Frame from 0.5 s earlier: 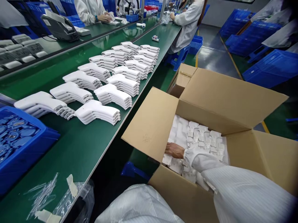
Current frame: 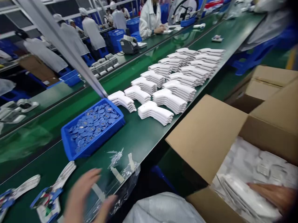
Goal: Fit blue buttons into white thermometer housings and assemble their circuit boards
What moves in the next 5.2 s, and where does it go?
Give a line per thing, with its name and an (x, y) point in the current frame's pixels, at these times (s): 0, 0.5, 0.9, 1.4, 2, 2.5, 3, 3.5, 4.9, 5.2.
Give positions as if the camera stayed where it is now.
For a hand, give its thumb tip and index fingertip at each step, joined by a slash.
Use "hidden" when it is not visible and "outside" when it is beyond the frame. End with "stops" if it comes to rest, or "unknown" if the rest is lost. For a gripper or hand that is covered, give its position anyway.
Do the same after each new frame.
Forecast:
stack of white housing shells: hidden (157, 165) (133, 134) (133, 125) (133, 129) stops
thermometer housing with circuit board: (50, 195) (50, 195) (50, 195) (47, 199) outside (71, 194) (68, 197) (67, 189) (57, 199) (61, 198)

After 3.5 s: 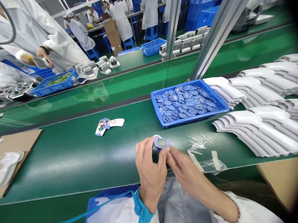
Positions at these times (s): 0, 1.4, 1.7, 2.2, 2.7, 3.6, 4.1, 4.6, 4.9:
thermometer housing with circuit board: (161, 144) (155, 148) (156, 148) (158, 147) (154, 147) (173, 160) (176, 159) (169, 155) (170, 156)
white housing cover shell: hidden hidden hidden hidden hidden hidden hidden (195, 151) (173, 158)
left hand: (163, 147)/(159, 140) (154, 150)/(151, 141) (156, 152)/(153, 140) (158, 151)/(154, 142) (154, 151)/(149, 139) (175, 157)/(175, 157) (163, 145)/(169, 153) (163, 144)/(171, 150) (173, 156)/(169, 152)
right hand: (165, 153)/(161, 158) (163, 151)/(168, 166) (163, 155)/(161, 163) (166, 156)/(158, 148) (164, 158)/(158, 146) (180, 164)/(175, 169) unknown

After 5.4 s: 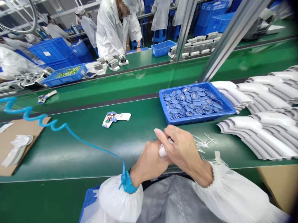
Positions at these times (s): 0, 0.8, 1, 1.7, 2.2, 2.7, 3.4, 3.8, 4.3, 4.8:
thermometer housing with circuit board: (165, 149) (145, 167) (146, 160) (154, 172) (147, 160) (146, 137) (158, 131) (169, 132) (173, 140) (170, 145)
white housing cover shell: (163, 151) (145, 168) (146, 161) (153, 172) (146, 162) (147, 139) (160, 132) (169, 133) (173, 140) (170, 145)
blue oval button piece: hidden hidden hidden hidden hidden (174, 109) (176, 126) (174, 129) (186, 141) (188, 149)
left hand: (174, 155)/(174, 155) (166, 155)/(167, 149) (162, 151)/(160, 145) (173, 155)/(166, 149) (166, 154)/(162, 146) (148, 144)/(147, 137) (163, 138)/(162, 132) (166, 139)/(166, 129) (165, 140)/(164, 141) (157, 139)/(157, 139)
right hand: (157, 131)/(168, 145) (152, 132)/(159, 146) (153, 126)/(160, 143) (163, 126)/(166, 145) (155, 130)/(160, 145) (174, 112)/(173, 109) (174, 124)/(173, 123) (172, 130)/(169, 126) (178, 144)/(176, 140) (175, 144)/(174, 153)

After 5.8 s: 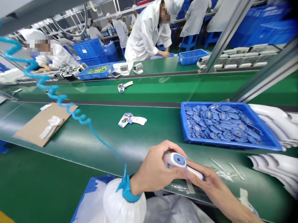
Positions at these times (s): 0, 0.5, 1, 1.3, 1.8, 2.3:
thermometer housing with circuit board: (179, 163) (156, 79) stops
white housing cover shell: (181, 165) (156, 79) stops
blue oval button piece: (203, 177) (166, 77) stops
thermometer housing with circuit board: (124, 87) (132, 80) (131, 78) (183, 119) (202, 162) (205, 164)
left hand: (196, 176)/(184, 157) (139, 84)/(135, 86) (129, 91)/(129, 92) (156, 140)/(160, 139) (182, 154)/(173, 144) (184, 159)/(178, 149)

